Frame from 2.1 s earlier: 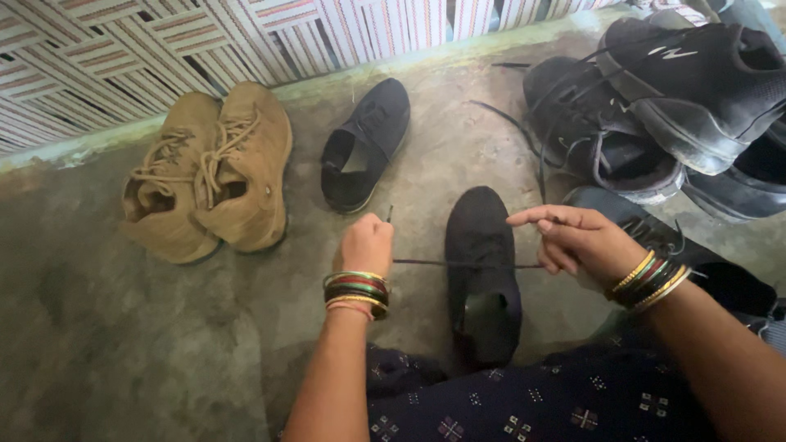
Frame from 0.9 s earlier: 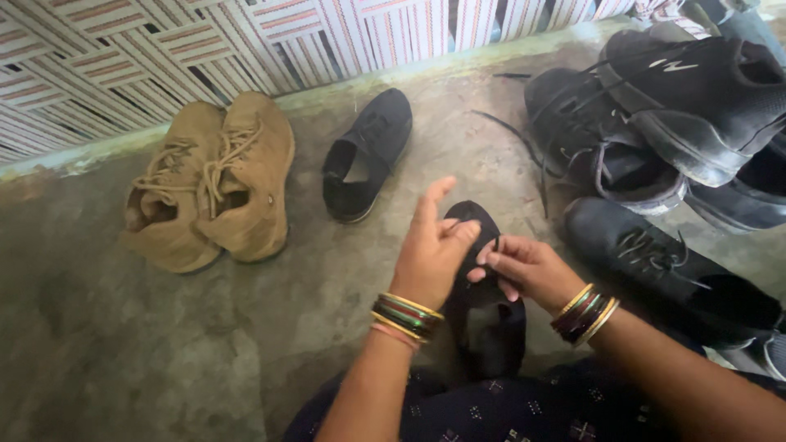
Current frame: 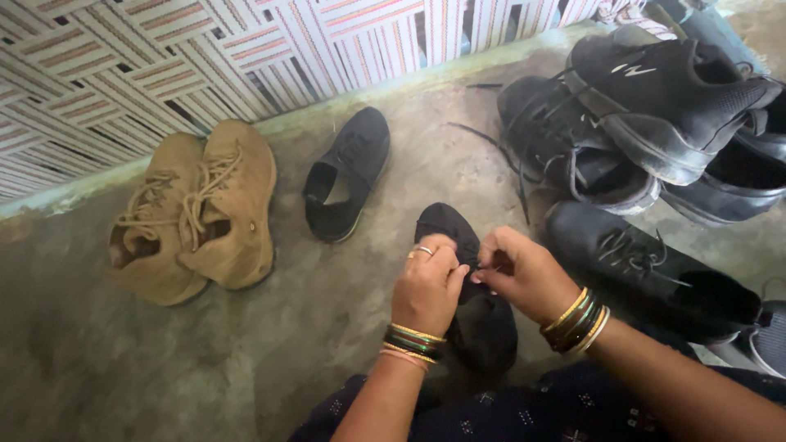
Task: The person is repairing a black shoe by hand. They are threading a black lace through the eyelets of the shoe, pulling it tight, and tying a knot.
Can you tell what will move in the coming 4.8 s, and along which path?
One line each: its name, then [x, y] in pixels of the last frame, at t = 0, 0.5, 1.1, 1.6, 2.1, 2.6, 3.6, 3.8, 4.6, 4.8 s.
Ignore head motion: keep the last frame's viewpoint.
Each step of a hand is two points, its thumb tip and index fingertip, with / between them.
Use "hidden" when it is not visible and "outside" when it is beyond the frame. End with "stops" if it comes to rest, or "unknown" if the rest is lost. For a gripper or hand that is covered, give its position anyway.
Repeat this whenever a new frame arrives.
small black canvas shoe: [469, 287] [468, 287] [469, 291] [464, 283] [465, 284] [470, 294] [402, 282] [398, 267] [313, 259] [286, 225]
small black canvas shoe: [346, 173] [346, 173] [346, 173] [346, 173] [346, 173] [346, 173] [346, 173] [346, 173] [392, 127] [372, 142]
left hand: [465, 267]/[450, 269] [461, 265]/[465, 263] [460, 263]/[454, 256] [424, 262]/[431, 258] [424, 260]/[428, 251] [469, 317]/[467, 269] [405, 305]/[384, 303] [406, 312]/[397, 306] [317, 268]/[326, 273] [302, 228]/[304, 234]
right hand: [476, 277]/[487, 265] [483, 272]/[484, 272] [482, 282]/[484, 269] [506, 271]/[512, 266] [517, 262]/[521, 249] [511, 352]/[500, 339] [474, 291]/[466, 274] [406, 243]/[399, 207] [401, 137]/[395, 113] [391, 163]/[385, 148]

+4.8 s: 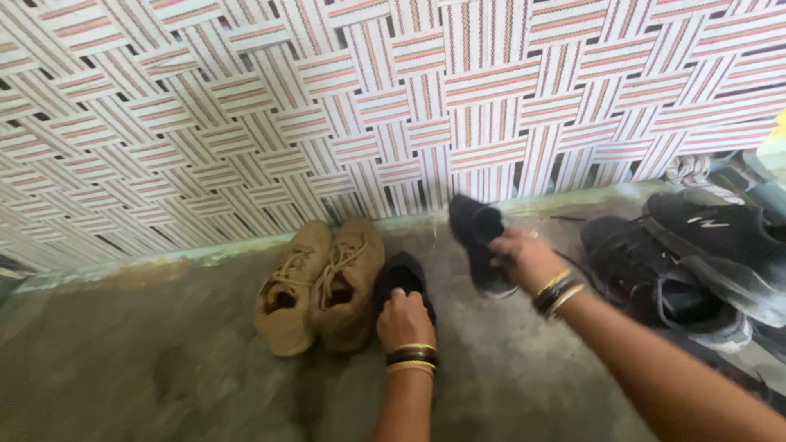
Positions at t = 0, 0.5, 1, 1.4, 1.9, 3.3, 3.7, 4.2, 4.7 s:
small black canvas shoe: [403, 298] [421, 251] [413, 248] [418, 260] stops
small black canvas shoe: [480, 243] [472, 247] [458, 246] [465, 260] stops
black leather lace-up shoe: [731, 371] [731, 371] [731, 371] [731, 371] [763, 399] [569, 409] [565, 412] [557, 411] [566, 419]
left hand: [417, 302]/[415, 308] [428, 272]/[420, 272] [422, 278]/[413, 270] [475, 301]/[458, 272] [559, 398]/[530, 360] [536, 397]/[524, 390] [564, 382]/[546, 392] [545, 373]/[526, 397] [532, 379]/[519, 389]
right hand: [496, 261]/[492, 249] [467, 285]/[466, 276] [465, 283]/[456, 270] [493, 328]/[486, 288] [735, 424]/[767, 393] [584, 433]/[593, 407] outside/[588, 428] [580, 408]/[576, 405] [720, 322]/[719, 335]

